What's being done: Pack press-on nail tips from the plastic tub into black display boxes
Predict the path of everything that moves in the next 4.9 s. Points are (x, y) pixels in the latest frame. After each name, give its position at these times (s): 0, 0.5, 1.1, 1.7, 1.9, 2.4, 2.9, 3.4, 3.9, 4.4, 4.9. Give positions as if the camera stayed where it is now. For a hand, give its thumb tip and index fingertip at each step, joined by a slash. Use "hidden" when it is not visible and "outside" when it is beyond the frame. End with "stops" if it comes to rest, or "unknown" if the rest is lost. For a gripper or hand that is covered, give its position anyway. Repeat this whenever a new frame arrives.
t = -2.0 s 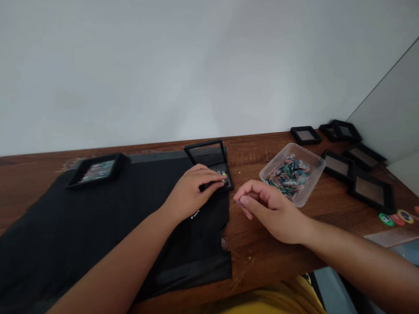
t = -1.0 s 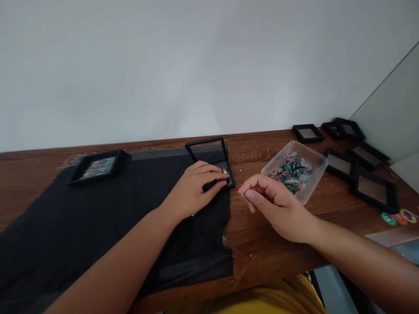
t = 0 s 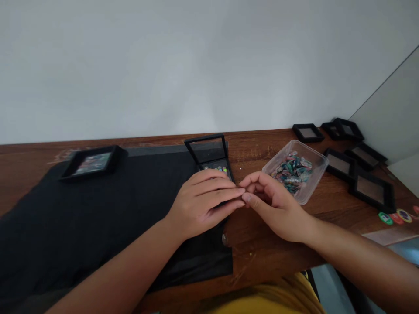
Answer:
pink press-on nail tip: (243, 195) (242, 199) (211, 171) (207, 165) (211, 167) (220, 175) (235, 198) (240, 210) (238, 206) (230, 179) (229, 178)
left hand: (242, 200)/(243, 193) (239, 199)/(236, 201) (207, 171)/(212, 172) (202, 163)/(205, 165) (208, 163)/(212, 168) (217, 170)/(217, 178) (239, 190)/(232, 202) (244, 202)/(238, 214) (226, 188)/(217, 205) (196, 153)/(190, 140) (192, 151)/(198, 148)
right hand: (242, 195)/(241, 190) (244, 193)/(241, 188) (307, 142)/(307, 139) (296, 159)/(291, 157) (294, 164)/(288, 163) (294, 167)/(288, 162) (243, 216)/(234, 198) (236, 225)/(232, 205) (233, 223)/(233, 206) (227, 185)/(228, 177) (227, 182)/(230, 178)

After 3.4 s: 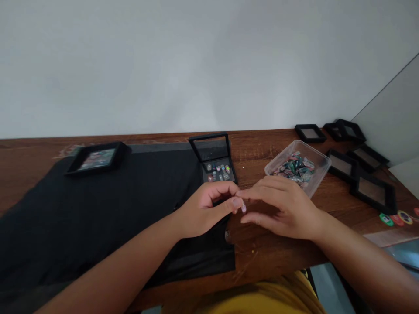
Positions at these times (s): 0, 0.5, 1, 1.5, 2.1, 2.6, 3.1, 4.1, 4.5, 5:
pink press-on nail tip: (244, 208) (242, 204) (232, 177) (232, 177) (231, 176) (232, 176) (232, 176) hidden hidden hidden
left hand: (248, 200)/(241, 212) (230, 185)/(220, 202) (199, 151)/(193, 137) (196, 149)/(201, 146) (202, 153)/(206, 148) (202, 153)/(205, 150) stops
right hand: (239, 222)/(236, 202) (237, 220)/(237, 203) (230, 183)/(231, 176) (229, 180)/(233, 177) (229, 181)/(232, 176) (234, 180)/(232, 174) (231, 182)/(231, 173) (231, 181)/(231, 181) (233, 178)/(229, 175) (233, 179)/(230, 175)

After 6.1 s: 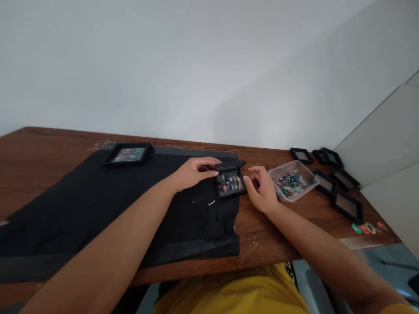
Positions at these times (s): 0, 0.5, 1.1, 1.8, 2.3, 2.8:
black hinged display box: (230, 179) (229, 180) (228, 180) (228, 180) (207, 146) hidden
left hand: (218, 173)/(221, 166) (216, 178)/(223, 175) (218, 184)/(226, 163) (220, 193)/(226, 163) (210, 157)/(203, 144) unknown
right hand: (244, 177)/(247, 170) (239, 182)/(238, 181) (232, 193)/(237, 197) (233, 192)/(236, 193) (239, 184)/(241, 174) (238, 186)/(240, 176)

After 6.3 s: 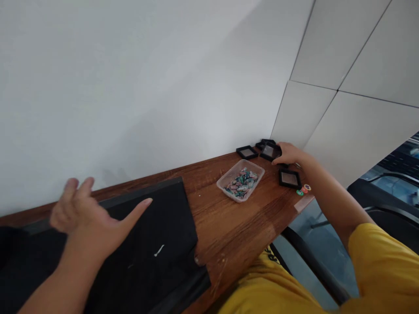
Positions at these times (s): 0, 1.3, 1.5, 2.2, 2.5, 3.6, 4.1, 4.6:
black hinged display box: (270, 152) (158, 201) (160, 202) (159, 209) (159, 209) (155, 211) (149, 205) (161, 207)
left hand: (146, 194)/(83, 173) (164, 217)/(165, 197) (166, 218)/(167, 195) (162, 220)/(165, 205) (156, 221)/(157, 189) (160, 216)/(148, 194) (148, 211)/(138, 194) (164, 220)/(145, 193)
right hand: (272, 163)/(271, 148) (160, 230)/(162, 198) (161, 233)/(164, 199) (159, 236)/(163, 208) (153, 240)/(166, 204) (155, 231)/(165, 221) (155, 216)/(167, 214) (170, 192)/(168, 191)

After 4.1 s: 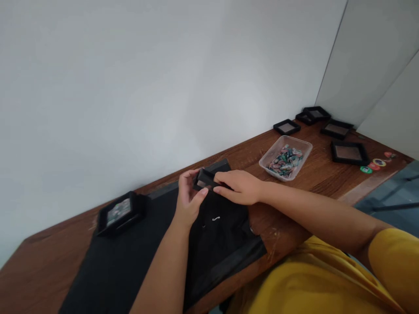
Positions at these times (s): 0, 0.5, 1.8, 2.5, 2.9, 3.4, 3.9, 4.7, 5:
black hinged display box: (207, 181) (215, 183) (219, 179) stops
small bunch of pale nail tips: hidden hidden hidden hidden hidden hidden hidden (265, 147) (212, 175)
left hand: (207, 186)/(198, 173) (220, 193)/(202, 171) (224, 196)/(206, 173) unknown
right hand: (212, 190)/(221, 189) (220, 170)/(218, 170) (221, 159)/(221, 160) (220, 158)/(222, 164) (227, 164)/(225, 156) (277, 143)/(273, 141) (280, 165)/(279, 160) (262, 151)/(268, 151) (200, 180)/(216, 179)

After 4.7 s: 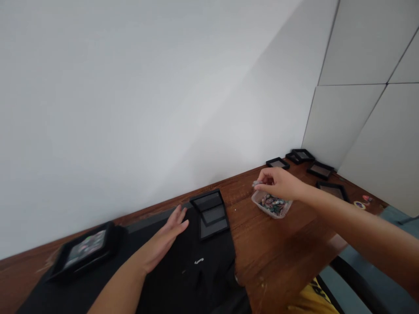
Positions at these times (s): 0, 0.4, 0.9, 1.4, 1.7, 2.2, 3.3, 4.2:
small bunch of pale nail tips: (256, 184) (203, 211) (205, 210) (204, 212) (207, 209) (219, 203) (218, 214) (214, 215)
left hand: (185, 213)/(180, 202) (168, 216)/(163, 210) (196, 218)/(203, 210) (193, 216)/(199, 216) (185, 213)/(189, 214) (191, 216)/(192, 216) (202, 219)/(204, 213) (208, 219)/(211, 216)
right hand: (253, 188)/(259, 189) (191, 216)/(207, 215) (191, 217)/(207, 216) (191, 213)/(208, 216) (201, 211)/(211, 213) (217, 208)/(223, 210) (219, 218)/(221, 218) (218, 219)/(220, 219)

